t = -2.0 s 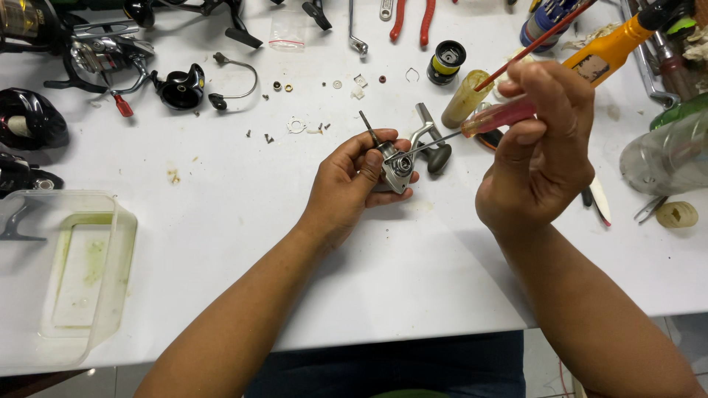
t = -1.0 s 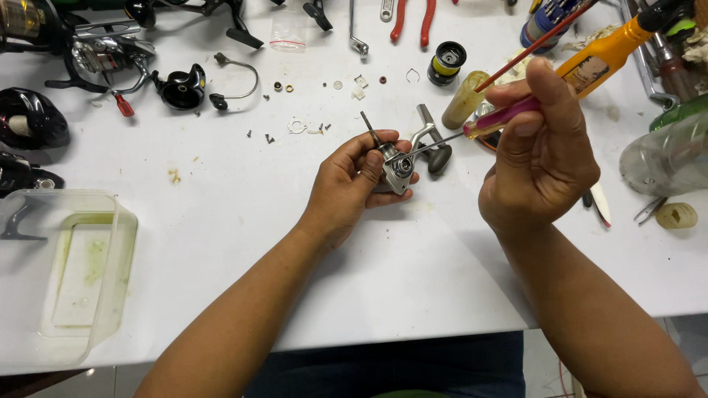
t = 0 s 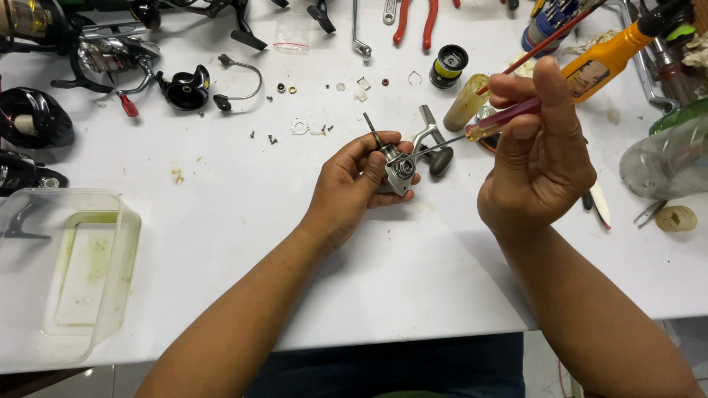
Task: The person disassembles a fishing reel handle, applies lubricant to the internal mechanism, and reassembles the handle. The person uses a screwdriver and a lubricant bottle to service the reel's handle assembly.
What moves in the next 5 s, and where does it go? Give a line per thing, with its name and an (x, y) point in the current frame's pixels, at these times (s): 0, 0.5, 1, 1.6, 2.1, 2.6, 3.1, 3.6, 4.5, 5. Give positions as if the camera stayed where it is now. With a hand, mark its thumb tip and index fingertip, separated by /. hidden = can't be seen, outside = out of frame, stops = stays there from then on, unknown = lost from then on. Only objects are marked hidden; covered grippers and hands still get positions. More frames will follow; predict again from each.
right hand: (523, 121)/(550, 64) (486, 131)/(539, 86) (522, 114)/(550, 63) (493, 125)/(534, 89) (523, 117)/(545, 62) (485, 131)/(531, 94) (513, 115)/(527, 79) (513, 123)/(522, 90) (514, 124)/(527, 71) (488, 122)/(517, 102)

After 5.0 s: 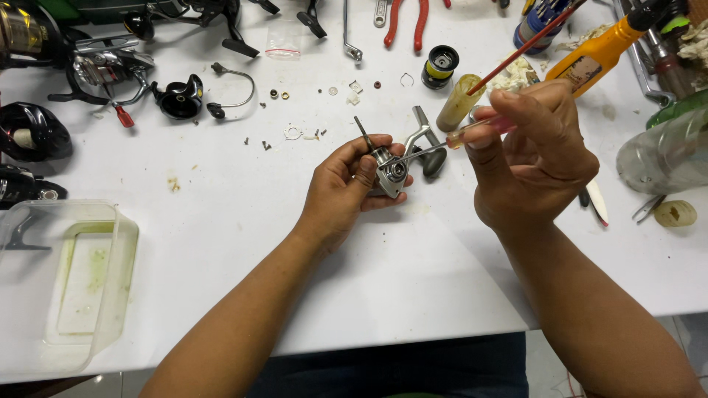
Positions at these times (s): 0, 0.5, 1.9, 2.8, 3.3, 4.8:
pink-handled screwdriver: (460, 137) (458, 131) (455, 139) (450, 148) (441, 155) (441, 156)
right hand: (474, 122)/(500, 102) (492, 125)/(503, 80) (448, 146)/(495, 101) (444, 151)/(474, 133) (467, 155)/(458, 128) (467, 158)/(465, 127)

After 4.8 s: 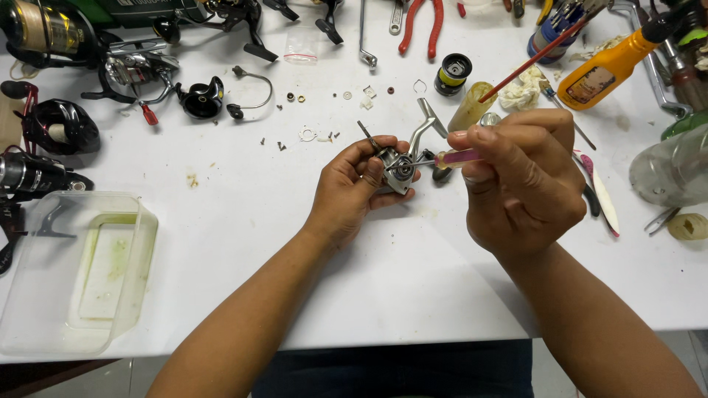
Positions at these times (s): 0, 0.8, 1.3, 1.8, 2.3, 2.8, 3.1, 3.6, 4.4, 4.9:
silver fishing reel body: (399, 169) (400, 169) (400, 170) (400, 169) (401, 168) (400, 167) (398, 167) (398, 167) (399, 163) (386, 158)
pink-handled screwdriver: (450, 158) (454, 161) (454, 155) (451, 157) (457, 158) (461, 152) (455, 148) (456, 147) (539, 131) (508, 177)
left hand: (382, 157)/(394, 146) (382, 159)/(394, 145) (383, 158)/(396, 145) (383, 158)/(395, 146) (384, 158)/(394, 146) (382, 156)/(395, 144) (381, 157)/(392, 143) (381, 156)/(391, 142) (371, 156)/(390, 139) (354, 149)/(376, 130)
right hand: (476, 161)/(475, 131) (452, 162)/(480, 144) (487, 156)/(490, 114) (464, 159)/(473, 139) (450, 161)/(489, 139) (450, 154)/(506, 120) (481, 142)/(487, 115) (468, 137)/(483, 118) (627, 89)/(648, 44) (520, 90)/(499, 84)

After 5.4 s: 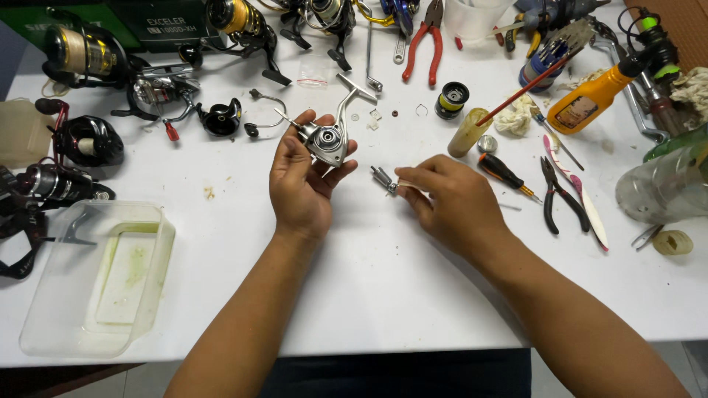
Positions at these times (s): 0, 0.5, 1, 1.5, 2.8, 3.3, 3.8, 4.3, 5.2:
silver fishing reel body: (329, 140) (314, 135) (314, 139) (323, 139) (327, 142) (320, 139) (321, 139) (323, 142) (385, 163)
left hand: (288, 136)/(310, 115) (270, 130)/(295, 106) (270, 130)/(298, 106) (278, 128)/(308, 107) (285, 131)/(315, 116) (276, 129)/(305, 112) (279, 127)/(307, 111) (282, 131)/(310, 114) (352, 150)/(371, 141)
right hand: (406, 187)/(397, 171) (381, 191)/(375, 176) (344, 150)/(349, 149) (342, 150)/(354, 153) (357, 165)/(359, 160) (350, 148)/(353, 143) (348, 142)/(361, 147) (350, 152)/(362, 152) (419, 143)/(412, 145)

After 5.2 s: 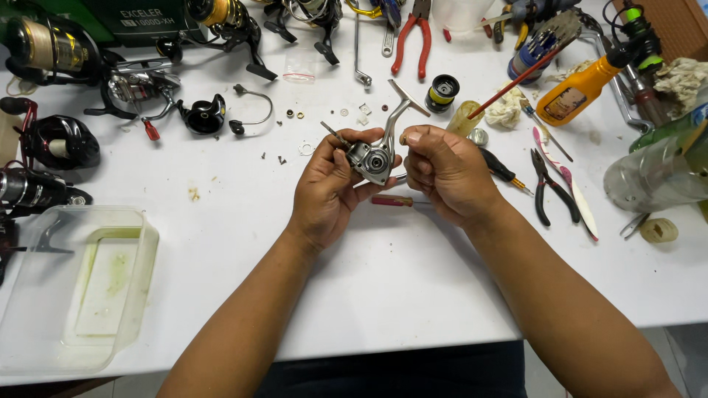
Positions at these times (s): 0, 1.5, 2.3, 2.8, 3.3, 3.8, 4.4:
left hand: (341, 146)/(360, 136) (348, 151)/(362, 139) (364, 159)/(376, 146) (377, 170)/(378, 143) (383, 179)/(382, 152) (369, 165)/(377, 141) (353, 151)/(375, 140)
right hand: (409, 137)/(402, 140) (394, 149)/(395, 144) (399, 144)/(395, 149) stops

